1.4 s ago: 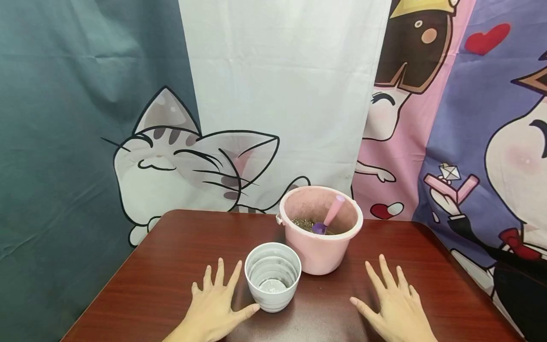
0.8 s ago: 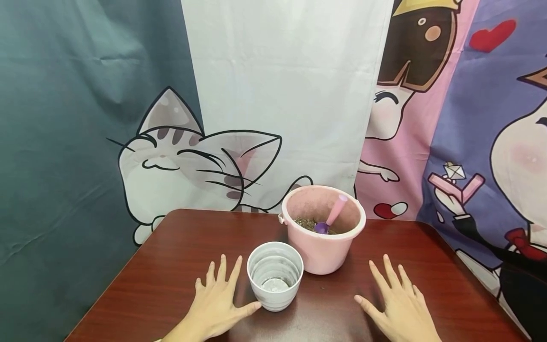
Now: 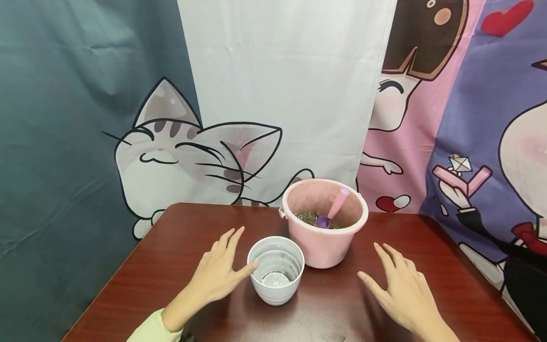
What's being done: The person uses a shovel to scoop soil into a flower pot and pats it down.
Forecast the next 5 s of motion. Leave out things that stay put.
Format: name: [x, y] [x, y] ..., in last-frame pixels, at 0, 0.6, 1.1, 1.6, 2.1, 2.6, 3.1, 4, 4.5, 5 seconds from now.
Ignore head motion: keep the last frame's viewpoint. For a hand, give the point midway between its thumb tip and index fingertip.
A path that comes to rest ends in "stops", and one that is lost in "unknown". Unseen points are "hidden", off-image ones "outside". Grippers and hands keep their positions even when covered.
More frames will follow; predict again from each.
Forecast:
purple shovel with pink handle: [330, 216] [330, 216] [330, 216] [327, 215] [325, 213] [325, 212] [326, 213] [323, 212] stops
left hand: [250, 246] [264, 211] [285, 192] stops
right hand: [367, 259] [372, 211] [343, 189] [335, 197] [330, 201] [328, 200] [329, 200] [325, 197] stops

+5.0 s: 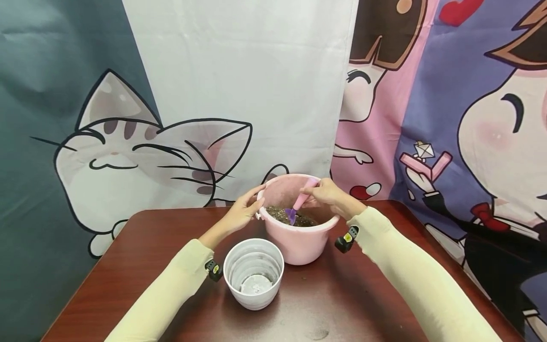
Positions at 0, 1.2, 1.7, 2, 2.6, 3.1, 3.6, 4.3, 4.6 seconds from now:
purple shovel with pink handle: [297, 206] [303, 197] [308, 194] [310, 192] [317, 192] [325, 194] [330, 196] stops
white flower pot: [254, 274] [254, 274] [254, 274] [254, 274] [254, 274] [256, 276] [281, 289] [296, 295] [297, 294]
left hand: [263, 193] [264, 193] [263, 193] [260, 193] [243, 238] [243, 266] [268, 283] [283, 290] [284, 289]
right hand: [300, 193] [315, 184] [323, 182] [326, 179] [333, 178] [340, 181] [348, 183] stops

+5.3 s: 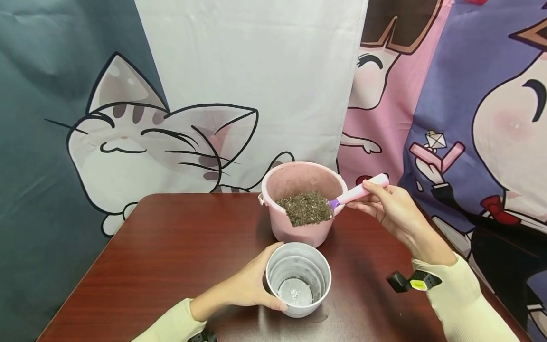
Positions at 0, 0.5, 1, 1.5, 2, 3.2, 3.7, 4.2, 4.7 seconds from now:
purple shovel with pink handle: [338, 201] [331, 241] [322, 258] [322, 255] [322, 244] [337, 200] [328, 171] [311, 179] [311, 186]
left hand: [284, 274] [286, 274] [285, 275] [285, 275] [286, 275] [271, 233] [271, 196] [273, 190] [273, 191]
right hand: [358, 186] [353, 223] [339, 241] [333, 238] [327, 228] [354, 180] [343, 157] [320, 165] [313, 173]

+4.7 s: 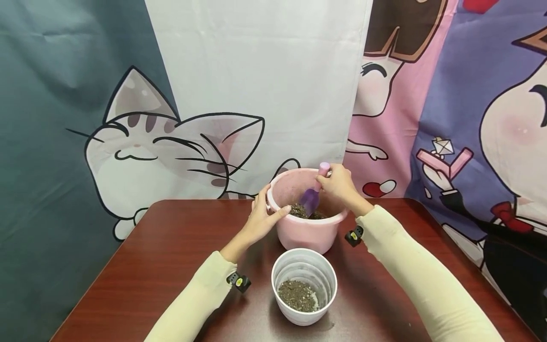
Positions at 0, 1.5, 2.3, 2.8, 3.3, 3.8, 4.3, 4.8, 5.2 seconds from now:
purple shovel with pink handle: [316, 191] [307, 201] [304, 201] [304, 201] [305, 199] [310, 194] [317, 185] stops
right hand: [318, 178] [310, 187] [306, 190] [310, 188] [314, 184] [324, 180] [332, 171] [334, 171] [337, 171]

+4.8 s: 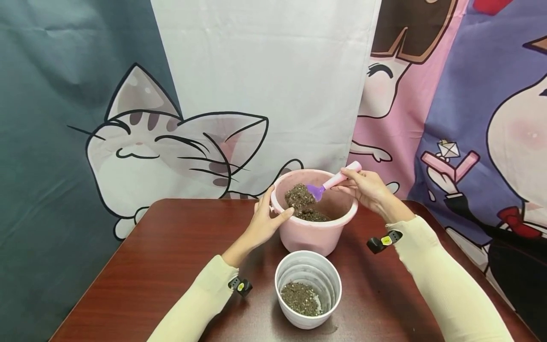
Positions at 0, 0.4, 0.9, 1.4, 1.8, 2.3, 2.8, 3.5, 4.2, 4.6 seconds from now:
purple shovel with pink handle: [323, 187] [325, 186] [331, 185] [337, 199] [338, 229] [334, 263] [332, 261] [335, 244] [332, 246] [338, 219]
left hand: [283, 197] [282, 196] [273, 204] [286, 255] [293, 272] [295, 276] [296, 279] [296, 280] [293, 278] [283, 246]
right hand: [339, 173] [342, 172] [347, 171] [357, 183] [360, 211] [352, 245] [348, 247] [346, 229] [342, 223] [357, 195]

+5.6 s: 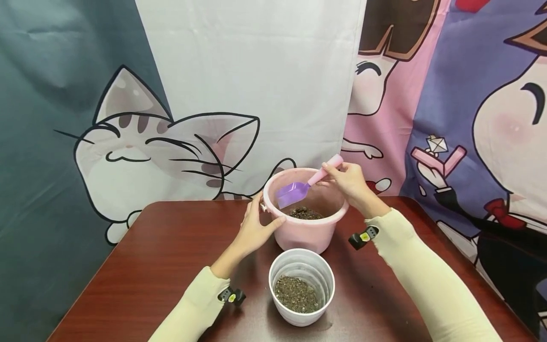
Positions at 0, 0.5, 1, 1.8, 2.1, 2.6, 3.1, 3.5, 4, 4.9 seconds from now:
purple shovel with pink handle: [309, 183] [305, 188] [305, 196] [298, 201] stops
right hand: [323, 168] [315, 174] [308, 186] [300, 190] [300, 192] [301, 193] [301, 194] [303, 195] [303, 195] [307, 185]

